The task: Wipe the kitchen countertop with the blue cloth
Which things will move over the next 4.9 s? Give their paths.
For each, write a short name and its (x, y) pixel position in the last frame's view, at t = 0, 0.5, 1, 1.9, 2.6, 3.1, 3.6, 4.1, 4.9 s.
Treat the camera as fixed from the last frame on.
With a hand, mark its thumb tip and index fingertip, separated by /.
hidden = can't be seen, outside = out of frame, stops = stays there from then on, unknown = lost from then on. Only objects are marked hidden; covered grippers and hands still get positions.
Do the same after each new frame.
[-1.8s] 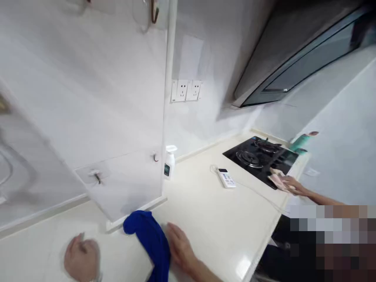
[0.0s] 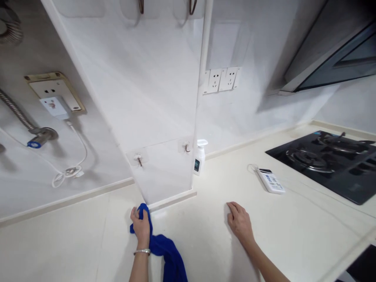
left hand: (143, 210)/(135, 208) (142, 202)/(139, 200) (142, 200)/(140, 199) (141, 202)/(141, 205) (145, 209)/(140, 205) (149, 211)/(140, 206) (155, 207)/(149, 205) (158, 203)/(143, 202) (159, 202)/(144, 201)

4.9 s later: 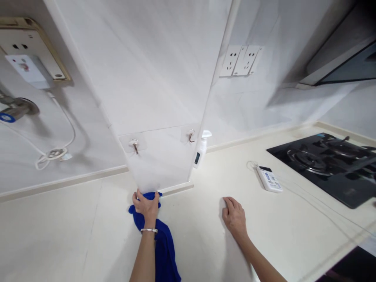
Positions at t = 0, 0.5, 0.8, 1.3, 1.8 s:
left hand: (154, 192)/(138, 190) (146, 196)/(139, 190) (152, 193)/(138, 189) (149, 197)/(139, 190) (141, 208)/(137, 198)

